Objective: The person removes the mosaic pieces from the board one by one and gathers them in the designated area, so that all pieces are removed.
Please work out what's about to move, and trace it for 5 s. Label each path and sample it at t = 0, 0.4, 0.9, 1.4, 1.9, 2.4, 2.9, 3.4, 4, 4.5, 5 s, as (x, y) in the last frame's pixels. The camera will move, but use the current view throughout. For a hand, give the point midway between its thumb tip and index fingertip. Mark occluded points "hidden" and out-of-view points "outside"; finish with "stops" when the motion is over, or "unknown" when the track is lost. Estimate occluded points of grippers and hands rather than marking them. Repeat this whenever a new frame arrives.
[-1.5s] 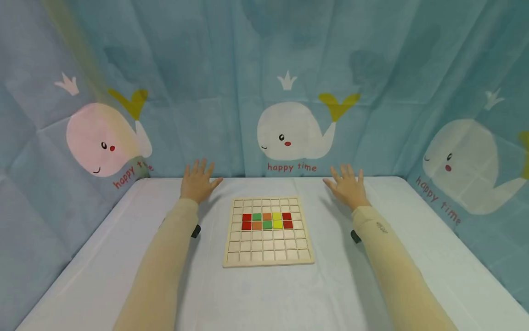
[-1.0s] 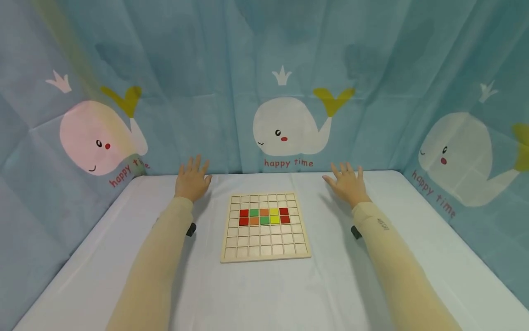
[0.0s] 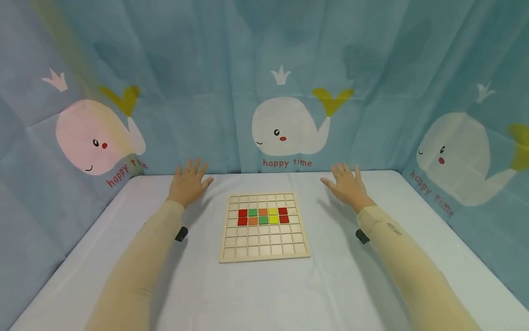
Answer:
right hand: (324, 172) (325, 172) (312, 174) (306, 181) (308, 190) (303, 198) (300, 196) (293, 200) (290, 196) (284, 200) (281, 204)

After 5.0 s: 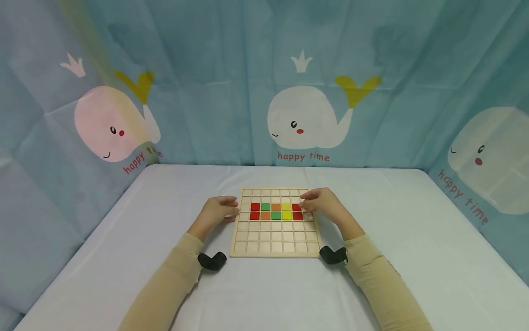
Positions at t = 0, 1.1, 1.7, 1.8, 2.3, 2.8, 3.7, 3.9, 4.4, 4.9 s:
red square mosaic tile: (297, 207) (297, 207) (296, 206) (296, 206) (296, 207) (300, 204) (323, 202) (327, 200) stops
right hand: (296, 201) (296, 207) (293, 206) (293, 206) (293, 205) (298, 202) (322, 199) (326, 199) stops

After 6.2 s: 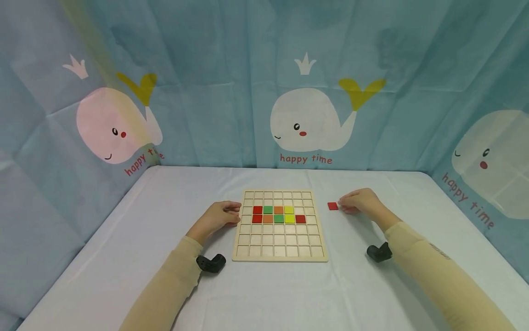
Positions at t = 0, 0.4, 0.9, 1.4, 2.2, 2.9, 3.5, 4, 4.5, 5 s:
right hand: (336, 203) (333, 201) (321, 201) (311, 202) (297, 204) (290, 206) (286, 209) stops

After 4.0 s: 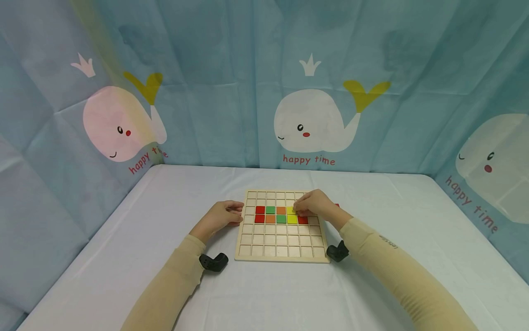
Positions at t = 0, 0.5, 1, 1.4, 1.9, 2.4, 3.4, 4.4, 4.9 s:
yellow square mosaic tile: (292, 211) (291, 210) (292, 210) (291, 210) (303, 205) (320, 202) (349, 201) (352, 207) (352, 207)
right hand: (288, 209) (288, 207) (287, 207) (289, 206) (302, 201) (318, 198) (347, 200) (351, 204) (352, 204)

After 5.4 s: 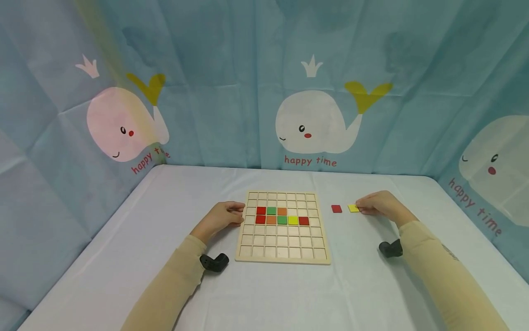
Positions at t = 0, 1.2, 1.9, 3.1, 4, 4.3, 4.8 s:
orange square mosaic tile: (282, 211) (282, 211) (282, 211) (282, 212) (281, 211) (282, 210) (292, 206)
right hand: (354, 205) (352, 197) (311, 198) (279, 208) (277, 208) (278, 206) (289, 203)

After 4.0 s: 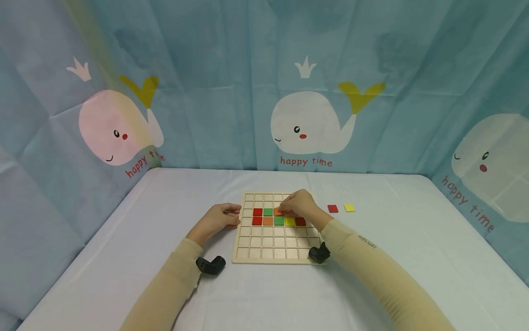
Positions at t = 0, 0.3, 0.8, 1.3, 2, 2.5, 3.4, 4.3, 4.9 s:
orange square mosaic tile: (278, 211) (278, 211) (288, 207) (300, 207) (319, 207) (334, 204) (353, 203) (366, 205) (364, 206)
right hand: (274, 209) (274, 207) (286, 204) (298, 203) (317, 203) (333, 200) (352, 198) (367, 202) (367, 204)

